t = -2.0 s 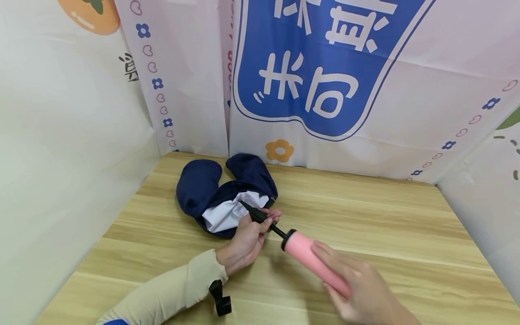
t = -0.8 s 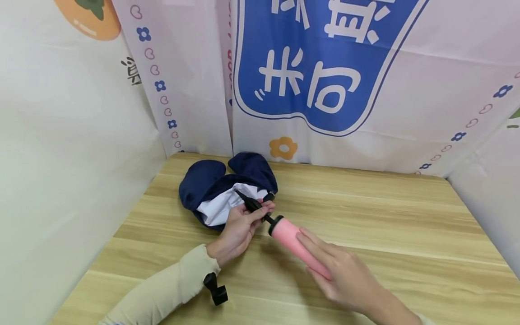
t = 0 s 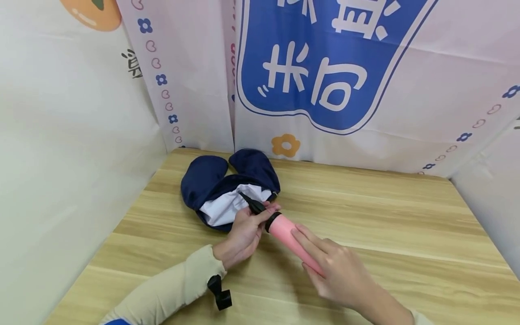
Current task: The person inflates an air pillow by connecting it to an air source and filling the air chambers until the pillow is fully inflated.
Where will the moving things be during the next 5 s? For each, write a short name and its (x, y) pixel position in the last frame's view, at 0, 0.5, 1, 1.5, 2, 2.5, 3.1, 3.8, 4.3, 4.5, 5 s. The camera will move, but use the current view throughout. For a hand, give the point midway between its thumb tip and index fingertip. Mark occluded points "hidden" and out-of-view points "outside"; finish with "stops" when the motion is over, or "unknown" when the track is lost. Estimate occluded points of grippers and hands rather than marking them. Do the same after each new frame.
pink hand pump with black nozzle: (286, 233) (326, 253) (294, 238) (314, 253) (315, 255) (294, 245) (324, 258) (327, 260) (289, 241) (309, 253) (292, 239)
left hand: (266, 205) (262, 201) (266, 206) (271, 213) (264, 210) (268, 218) (264, 210) (263, 206) (266, 214) (262, 209) (268, 214)
right hand: (293, 248) (335, 271) (301, 254) (325, 269) (327, 271) (300, 257) (335, 273) (339, 276) (296, 260) (320, 270) (297, 254)

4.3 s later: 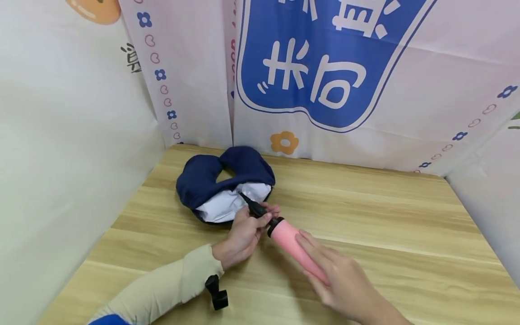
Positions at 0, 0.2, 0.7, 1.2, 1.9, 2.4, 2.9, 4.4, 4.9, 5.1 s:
pink hand pump with black nozzle: (288, 237) (307, 249) (291, 235) (319, 250) (300, 237) (293, 231) (320, 251) (312, 250) (290, 238) (301, 242)
left hand: (265, 211) (261, 206) (267, 210) (264, 200) (259, 197) (269, 203) (260, 201) (264, 205) (271, 209) (268, 204)
right hand: (295, 256) (319, 265) (296, 249) (329, 269) (310, 255) (299, 247) (332, 269) (322, 268) (295, 251) (307, 257)

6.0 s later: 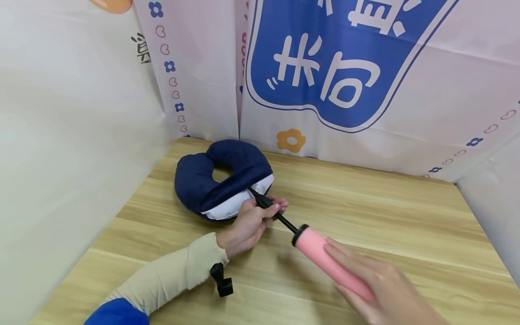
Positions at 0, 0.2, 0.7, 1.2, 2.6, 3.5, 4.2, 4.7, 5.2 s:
navy blue inflatable neck pillow: (223, 181) (219, 179) (220, 181) (215, 179) (218, 179) (220, 179) (220, 179) (232, 178) (247, 182)
pink hand pump with black nozzle: (314, 247) (336, 257) (302, 244) (307, 245) (299, 231) (309, 225) (312, 225) (326, 225) (343, 230)
left hand: (270, 201) (268, 200) (270, 205) (271, 205) (239, 192) (242, 192) (244, 192) (249, 194) (260, 198)
right hand: (323, 264) (347, 276) (310, 261) (315, 261) (308, 237) (272, 210) (276, 215) (283, 210) (298, 216)

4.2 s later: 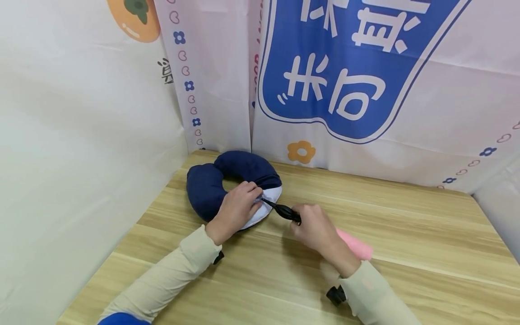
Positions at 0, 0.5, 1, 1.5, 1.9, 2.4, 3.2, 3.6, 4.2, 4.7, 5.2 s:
navy blue inflatable neck pillow: (233, 187) (244, 186) (258, 190) (248, 186) (250, 191) (251, 191) (251, 191) stops
pink hand pump with black nozzle: (321, 230) (334, 231) (351, 236) (378, 231) (397, 227) (390, 221) stops
left hand: (256, 199) (260, 201) (271, 205) (259, 204) (266, 209) stops
right hand: (286, 221) (293, 217) (307, 223) unknown

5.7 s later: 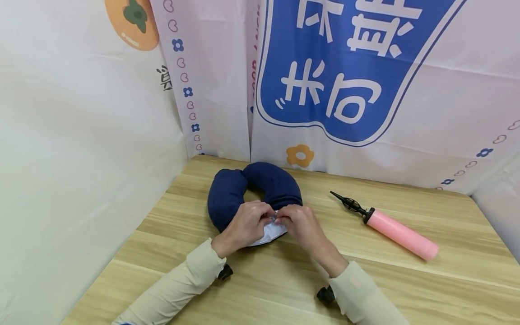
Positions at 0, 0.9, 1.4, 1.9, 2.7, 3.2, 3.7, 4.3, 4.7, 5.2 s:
navy blue inflatable neck pillow: (254, 201) (254, 202) (253, 202) (254, 203) (258, 202) (263, 201) (254, 195) (253, 191) (246, 179) (249, 177)
left hand: (264, 216) (259, 212) (259, 222) (253, 226) (250, 242) (243, 227) (230, 238) (254, 232) (256, 202) (252, 193)
right hand: (269, 219) (267, 222) (279, 218) (289, 222) (292, 238) (291, 237) (280, 224) (275, 216) (269, 195) (269, 194)

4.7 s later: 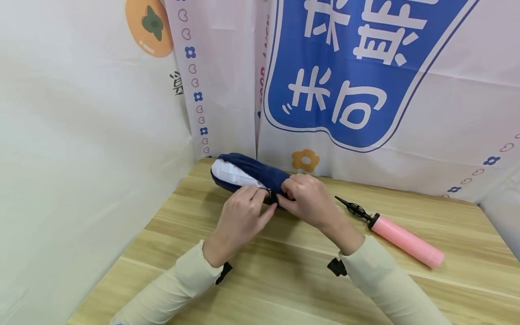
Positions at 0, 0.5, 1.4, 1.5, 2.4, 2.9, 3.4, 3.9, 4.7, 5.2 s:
navy blue inflatable neck pillow: (253, 181) (256, 178) (265, 193) (265, 192) (263, 184) (266, 187) (271, 191) (274, 191) stops
left hand: (263, 203) (259, 194) (264, 218) (264, 218) (259, 213) (247, 212) (255, 215) (246, 212) (246, 215) (251, 217)
right hand: (275, 197) (276, 196) (273, 215) (271, 215) (270, 205) (278, 209) (271, 212) (277, 215) (278, 217) (262, 217)

